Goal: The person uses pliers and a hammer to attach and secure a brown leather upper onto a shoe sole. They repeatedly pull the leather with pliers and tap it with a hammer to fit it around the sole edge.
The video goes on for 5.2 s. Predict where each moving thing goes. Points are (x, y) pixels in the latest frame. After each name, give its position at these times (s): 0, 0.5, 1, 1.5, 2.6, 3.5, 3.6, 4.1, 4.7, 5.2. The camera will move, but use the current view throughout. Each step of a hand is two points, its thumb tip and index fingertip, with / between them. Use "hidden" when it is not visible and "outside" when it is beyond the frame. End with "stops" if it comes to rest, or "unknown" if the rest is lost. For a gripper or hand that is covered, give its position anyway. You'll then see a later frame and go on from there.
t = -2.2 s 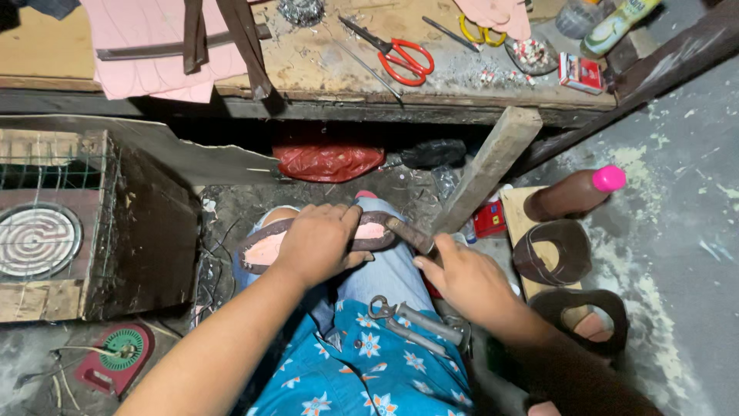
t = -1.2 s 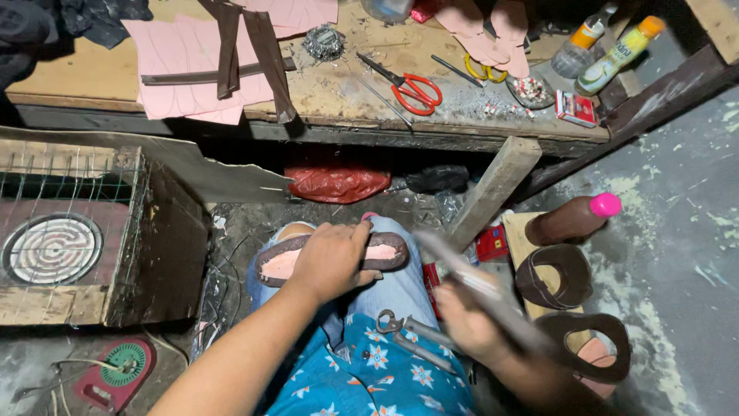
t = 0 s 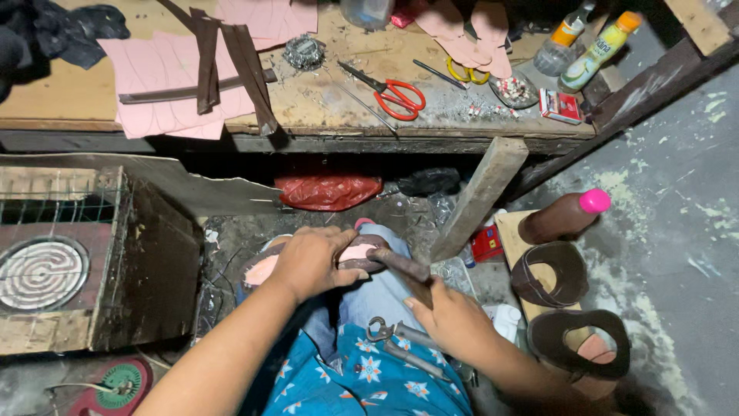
brown leather shoe on a wooden last: (316, 261) (352, 225) (323, 225) (332, 255) (280, 264) (269, 264) (268, 264) (280, 256) (306, 259) (304, 251)
cobbler's hammer with wooden handle: (411, 280) (445, 256) (412, 269) (447, 277) (387, 219) (403, 203) (480, 246) (340, 224) (342, 239) (312, 255)
left hand: (361, 278)/(354, 234) (367, 253)/(347, 195) (348, 252)/(314, 199) (349, 273)/(321, 226) (248, 253)/(251, 203) (191, 195)/(221, 200) (183, 200)/(213, 203) (173, 217)/(203, 222) (288, 258)/(277, 241) (300, 265)/(285, 242)
right hand: (418, 307)/(433, 296) (449, 282)/(443, 262) (413, 286)/(417, 253) (436, 290)/(438, 244) (397, 249)/(385, 212) (387, 233)/(387, 196) (452, 239)/(450, 207) (344, 260)/(343, 242) (342, 259)/(341, 231) (335, 281)/(328, 253)

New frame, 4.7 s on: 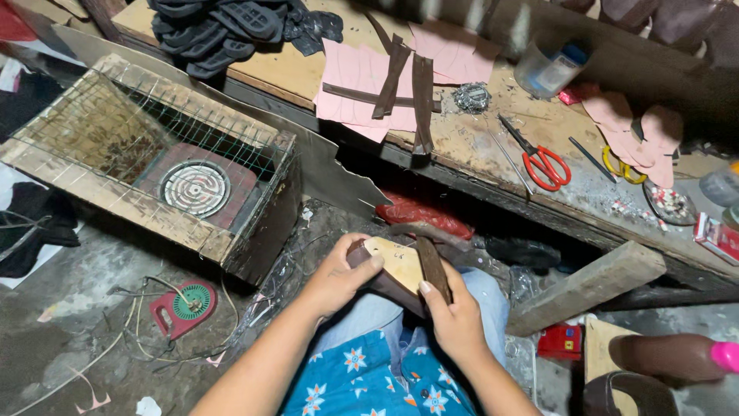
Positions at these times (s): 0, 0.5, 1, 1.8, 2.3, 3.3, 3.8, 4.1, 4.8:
brown leather shoe on a wooden last: (393, 270) (396, 263) (391, 262) (415, 256) (416, 274) (432, 285) (434, 289) (434, 285) (431, 275)
cobbler's hammer with wooden handle: (432, 268) (405, 270) (501, 276) (528, 297) (440, 291) (460, 316) (431, 287) (439, 292) (431, 273)
left hand: (381, 262)/(373, 243) (389, 273)/(382, 247) (415, 280)/(387, 234) (385, 230)/(368, 216) (378, 261)/(378, 245) (397, 307)/(396, 259) (399, 301)/(399, 260) (396, 296)/(397, 255) (401, 281)/(398, 244)
right hand: (425, 287)/(432, 261) (416, 303)/(420, 275) (502, 315)/(508, 272) (518, 337)/(523, 299) (444, 331)/(448, 293) (441, 329)/(448, 307) (441, 326)/(448, 297) (444, 326)/(456, 295) (440, 300)/(440, 273)

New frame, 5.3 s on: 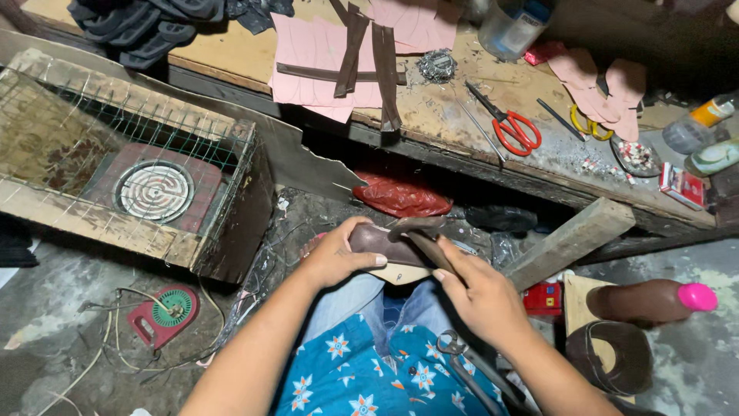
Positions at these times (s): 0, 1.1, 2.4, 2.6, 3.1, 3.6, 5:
brown leather shoe on a wooden last: (398, 252) (410, 283) (383, 286) (418, 305) (424, 279) (415, 259) (406, 300)
cobbler's hammer with wooden handle: (430, 247) (485, 165) (492, 142) stops
left hand: (384, 264)/(377, 228) (385, 313)/(383, 272) (361, 241)/(403, 269) (425, 246)/(457, 286) (428, 247)/(437, 235) (421, 265)/(413, 236) (384, 253)/(425, 262)
right hand: (439, 275)/(443, 238) (486, 198)/(496, 170) (473, 341)/(477, 318) (449, 282)/(450, 241) (444, 238)/(439, 242) (443, 227)/(435, 241) (410, 230)/(387, 240)

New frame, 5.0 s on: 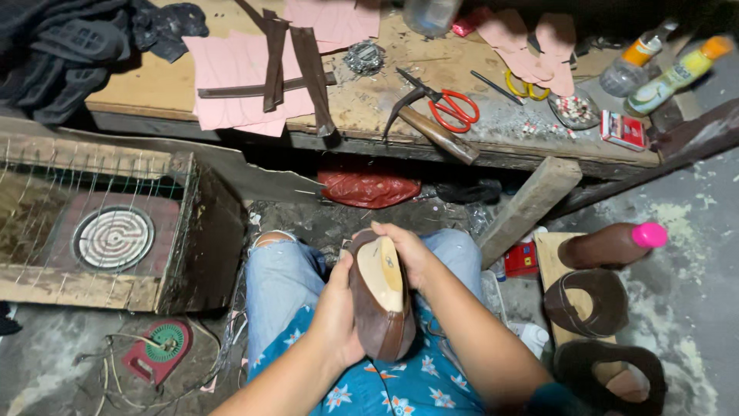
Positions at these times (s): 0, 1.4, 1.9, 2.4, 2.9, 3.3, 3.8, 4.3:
brown leather shoe on a wooden last: (380, 294) (363, 254) (426, 273) (459, 275) (451, 279) (448, 243) (456, 244) (460, 243)
left hand: (348, 255)/(389, 254) (335, 267)/(326, 233) (444, 320)/(421, 248) (463, 323)/(452, 248) (428, 304)/(419, 245) (446, 279)/(422, 225) (456, 294)/(455, 210) (465, 287)/(447, 208)
right hand: (374, 224)/(355, 238) (394, 228)/(382, 236) (450, 236)/(427, 244) (480, 223)/(454, 248) (505, 206)/(460, 225) (485, 209)/(456, 213) (488, 229)/(467, 218) (506, 201)/(466, 215)

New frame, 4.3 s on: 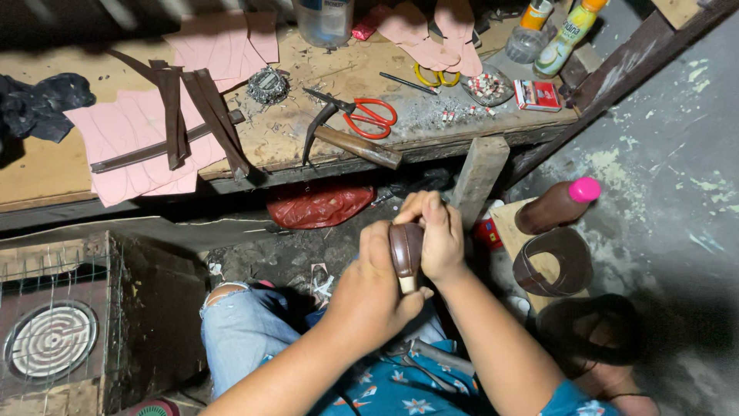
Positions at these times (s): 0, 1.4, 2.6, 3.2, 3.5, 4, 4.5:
brown leather shoe on a wooden last: (406, 252) (342, 266) (288, 273) (253, 285) (274, 309) (245, 347) (220, 340)
left hand: (424, 295)/(384, 221) (287, 288)/(293, 263) (240, 263)/(284, 242) (224, 280)/(242, 255) (237, 295)/(269, 269) (220, 343)/(251, 322) (251, 357)/(202, 313)
right hand: (438, 200)/(408, 221) (428, 225)/(414, 212) (351, 262)/(343, 259) (295, 300)/(302, 283) (293, 376)/(269, 278) (287, 379)/(229, 329) (266, 350)/(226, 321)

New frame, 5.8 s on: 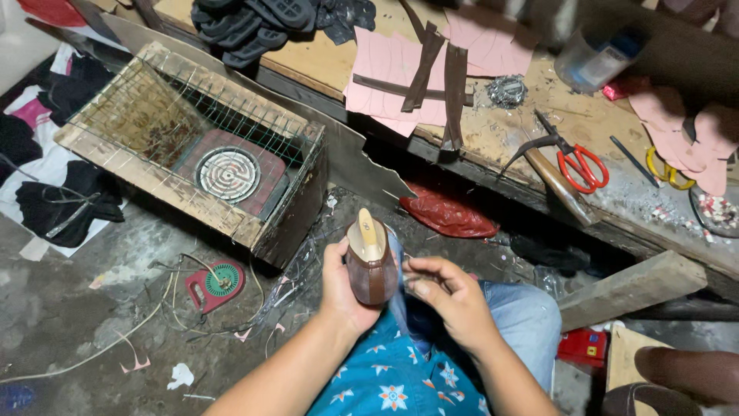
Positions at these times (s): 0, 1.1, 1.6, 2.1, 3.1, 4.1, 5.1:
brown leather shoe on a wooden last: (369, 257) (365, 246) (392, 263) (364, 288) (372, 288) (367, 286) (399, 257)
cobbler's hammer with wooden handle: (552, 178) (552, 178) (552, 178) (544, 170) (427, 254) (547, 165) (548, 168)
left hand: (346, 236)/(379, 234) (330, 223)/(374, 222) (341, 219)/(387, 243) (351, 205)/(367, 217) (371, 209)/(377, 221) (332, 215)/(381, 237) (376, 221)/(414, 232)
right hand: (416, 283)/(409, 262) (405, 297)/(398, 278) (410, 272)/(416, 248) (522, 196)/(549, 174) (429, 287)/(437, 272) (543, 188)/(570, 170) (462, 266)/(456, 247)

